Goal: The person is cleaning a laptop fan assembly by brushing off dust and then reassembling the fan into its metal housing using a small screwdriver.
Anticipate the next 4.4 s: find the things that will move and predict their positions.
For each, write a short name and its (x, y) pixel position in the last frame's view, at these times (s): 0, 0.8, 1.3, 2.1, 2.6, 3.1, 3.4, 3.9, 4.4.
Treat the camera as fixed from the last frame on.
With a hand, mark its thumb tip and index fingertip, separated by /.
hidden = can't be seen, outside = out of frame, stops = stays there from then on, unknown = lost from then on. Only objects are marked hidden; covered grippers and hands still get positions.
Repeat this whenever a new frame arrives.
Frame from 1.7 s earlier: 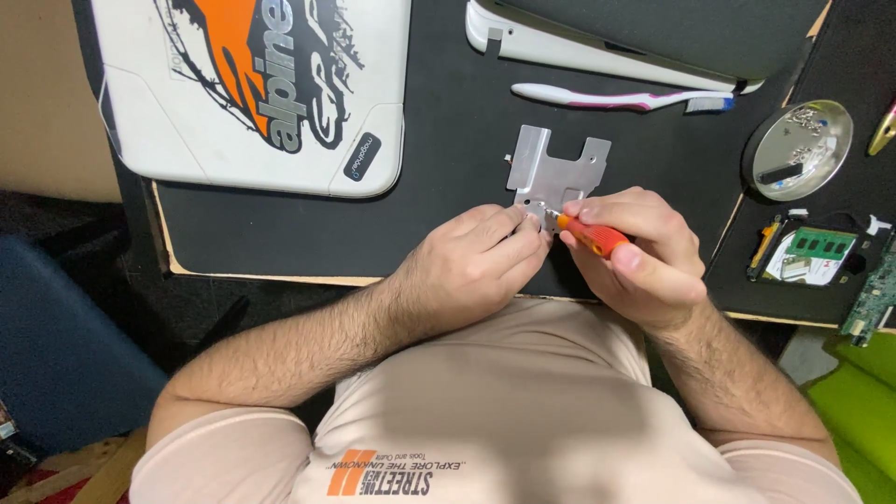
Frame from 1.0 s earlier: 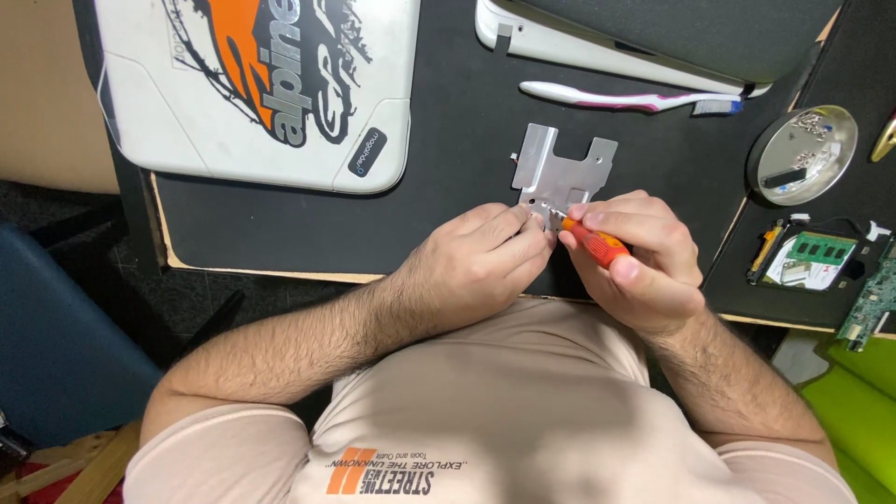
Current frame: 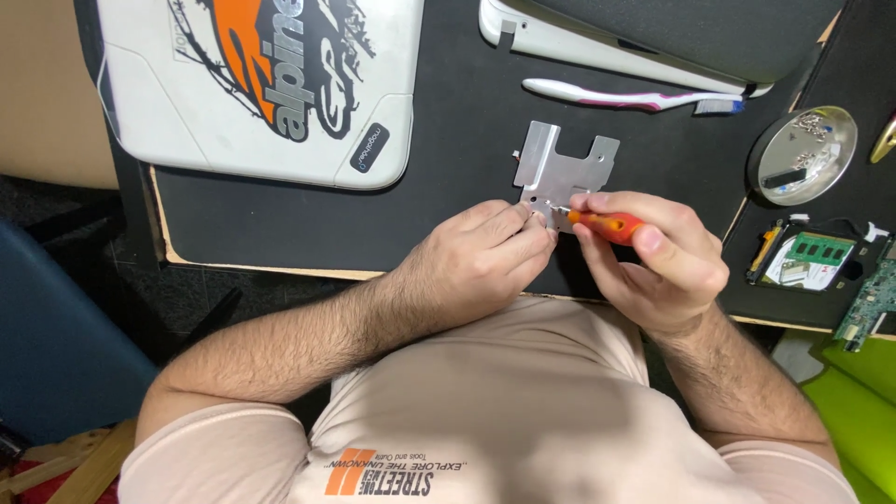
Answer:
red and orange screwdriver: (601, 223) (587, 234) (672, 177) stops
silver metal fan housing plate: (561, 172) (561, 173) (563, 185) (555, 228) (557, 221) (597, 241) (591, 240) (427, 134) (338, 57)
small black laptop fan: hidden hidden (529, 218) (509, 227) (511, 222) (553, 241) (544, 245) (366, 152) (252, 32)
left hand: (542, 242)/(541, 239) (546, 248)/(541, 241) (569, 248)/(539, 255) (498, 256)/(506, 247) (502, 247)/(509, 244) (532, 270)/(548, 234) (543, 248)/(550, 234) (362, 153)/(352, 130) (247, 31)/(213, 51)
right hand: (575, 223)/(627, 223) (562, 230)/(601, 247) (655, 190)/(700, 144) (579, 266)/(567, 216) (567, 298)/(546, 248) (623, 250)/(582, 252) (562, 234)/(576, 232) (460, 198)/(472, 117) (380, 94)/(360, 34)

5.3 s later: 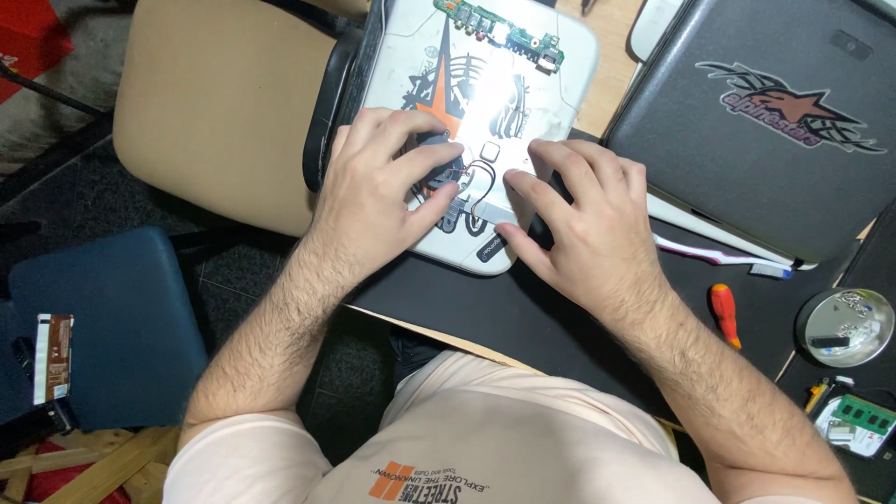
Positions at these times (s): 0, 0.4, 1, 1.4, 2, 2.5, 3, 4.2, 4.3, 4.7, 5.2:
silver metal fan housing plate: (489, 175) (490, 173) (499, 175) (512, 199) (656, 311) (707, 324) (753, 340) (685, 354) (685, 351) (681, 340) (649, 352)
small black laptop fan: (440, 165) (434, 166) (430, 165) (456, 181) (572, 280) (568, 326) (568, 323) (575, 304) (574, 303) (579, 317) (579, 317)
left hand: (453, 182)/(456, 152) (446, 177)/(445, 146) (440, 174)/(435, 151) (473, 195)/(457, 176) (594, 294)/(582, 278) (587, 340)/(576, 330) (590, 347)/(579, 325) (580, 300)/(586, 286) (581, 294)/(585, 283) (564, 314)/(564, 308) (497, 190)/(491, 191)
right hand: (500, 223)/(515, 179) (500, 221)/(515, 178) (511, 234)/(533, 183) (528, 245)/(554, 194) (656, 356)/(712, 333) (716, 376)/(761, 345) (814, 419)/(759, 352) (705, 367)/(714, 343) (696, 371)/(713, 344) (677, 382)/(715, 333) (646, 387)/(681, 343)

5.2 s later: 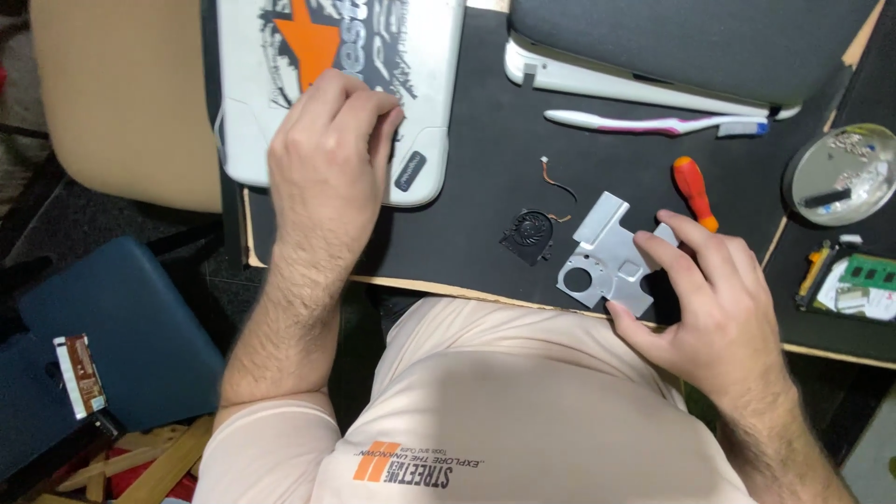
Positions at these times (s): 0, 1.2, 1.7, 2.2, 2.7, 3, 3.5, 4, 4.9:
silver metal fan housing plate: (613, 256) (628, 266) (568, 206) (562, 202) stops
left hand: (396, 108)/(385, 111) (520, 258)/(532, 210) (524, 257)/(519, 213) (528, 250)/(517, 233) (528, 243)/(511, 243) (528, 242)/(510, 244) (528, 242)/(509, 246) (534, 256)/(539, 256) (541, 261)/(542, 258)
right hand: (616, 294)/(643, 239) (630, 306)/(662, 263) (573, 245)/(597, 205) (565, 240)/(589, 206) (560, 248)/(584, 222) (561, 249)/(574, 247) (573, 243)/(570, 245) stops

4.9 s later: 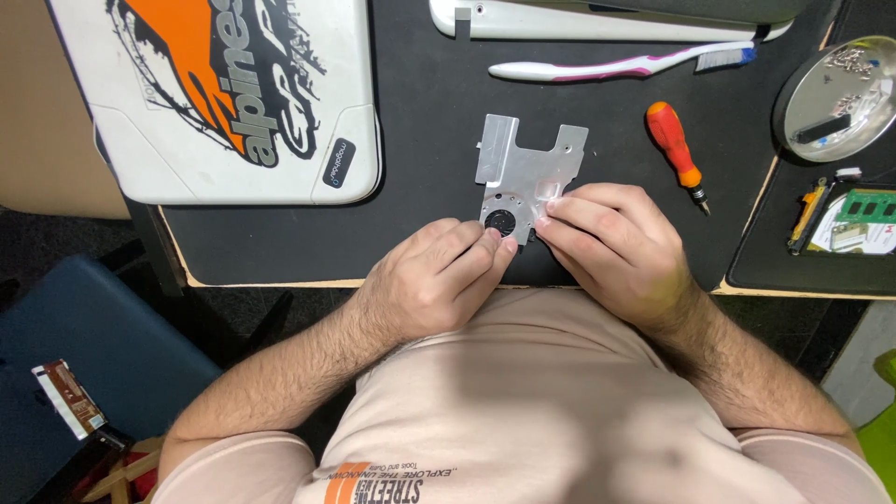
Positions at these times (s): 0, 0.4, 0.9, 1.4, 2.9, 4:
red and orange screwdriver: (675, 150) (675, 150) (675, 150) (675, 150) (705, 136) (615, 205)
right hand: (548, 227)/(541, 226) (547, 227)/(541, 226) (548, 227)/(542, 226) (548, 225)/(542, 227) (654, 145)/(721, 126) (591, 213)/(647, 187)

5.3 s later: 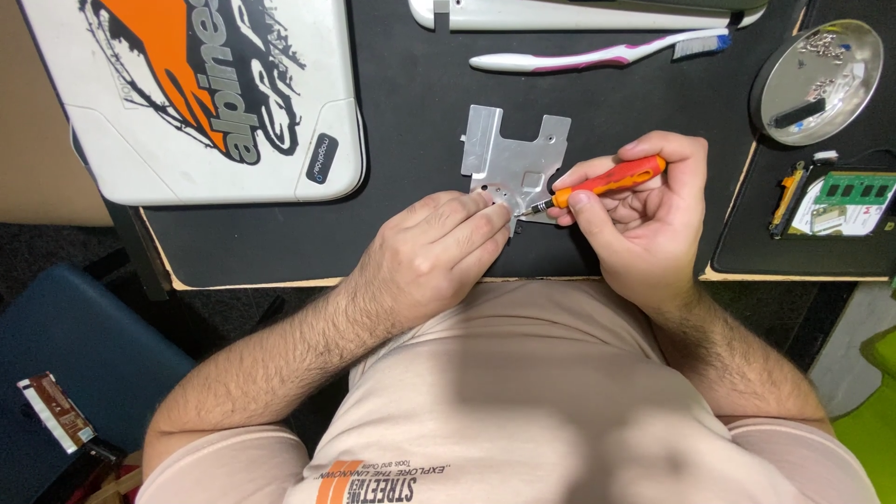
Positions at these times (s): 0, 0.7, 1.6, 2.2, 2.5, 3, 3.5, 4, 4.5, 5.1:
red and orange screwdriver: (599, 185) (598, 190) (542, 244) (542, 239) (547, 241) (549, 249) (550, 245) (545, 254) (546, 260) (553, 243)
left hand: (498, 224)/(508, 224) (497, 222)/(507, 225) (505, 227)/(504, 230) (500, 236)/(502, 231) (499, 237)/(502, 230) (501, 236)/(503, 229) (501, 233)/(504, 230) (507, 233)/(504, 231) (510, 232)/(503, 232) (513, 239)/(505, 234)
right hand: (576, 192)/(630, 163) (571, 198)/(625, 171) (529, 247)/(535, 243) (529, 243)/(551, 261) (531, 243)/(553, 257) (537, 251)/(557, 272) (543, 247)/(556, 266) (537, 258)/(541, 250) (535, 263)/(546, 260) (536, 235)/(569, 248)

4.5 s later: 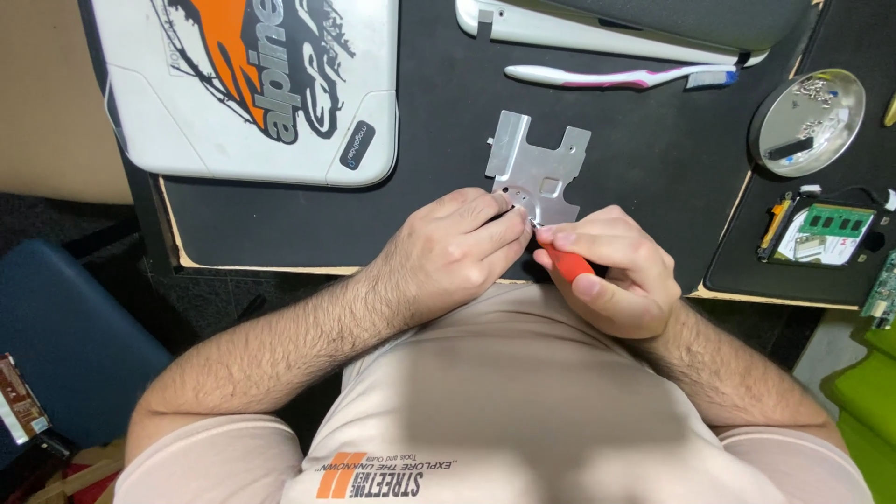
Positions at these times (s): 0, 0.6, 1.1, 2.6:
red and orange screwdriver: (564, 259) (573, 243) (683, 177) (621, 229)
silver metal fan housing plate: (535, 168) (536, 172) (540, 180) (348, 39)
small black laptop fan: hidden hidden (497, 216) (295, 62)
left hand: (528, 234)/(519, 234) (531, 240)/(522, 236) (509, 236)/(507, 238) (285, 65)/(282, 44)
right hand: (549, 264)/(564, 259) (552, 238)/(588, 248) (658, 184)/(718, 153) (389, 111)/outside

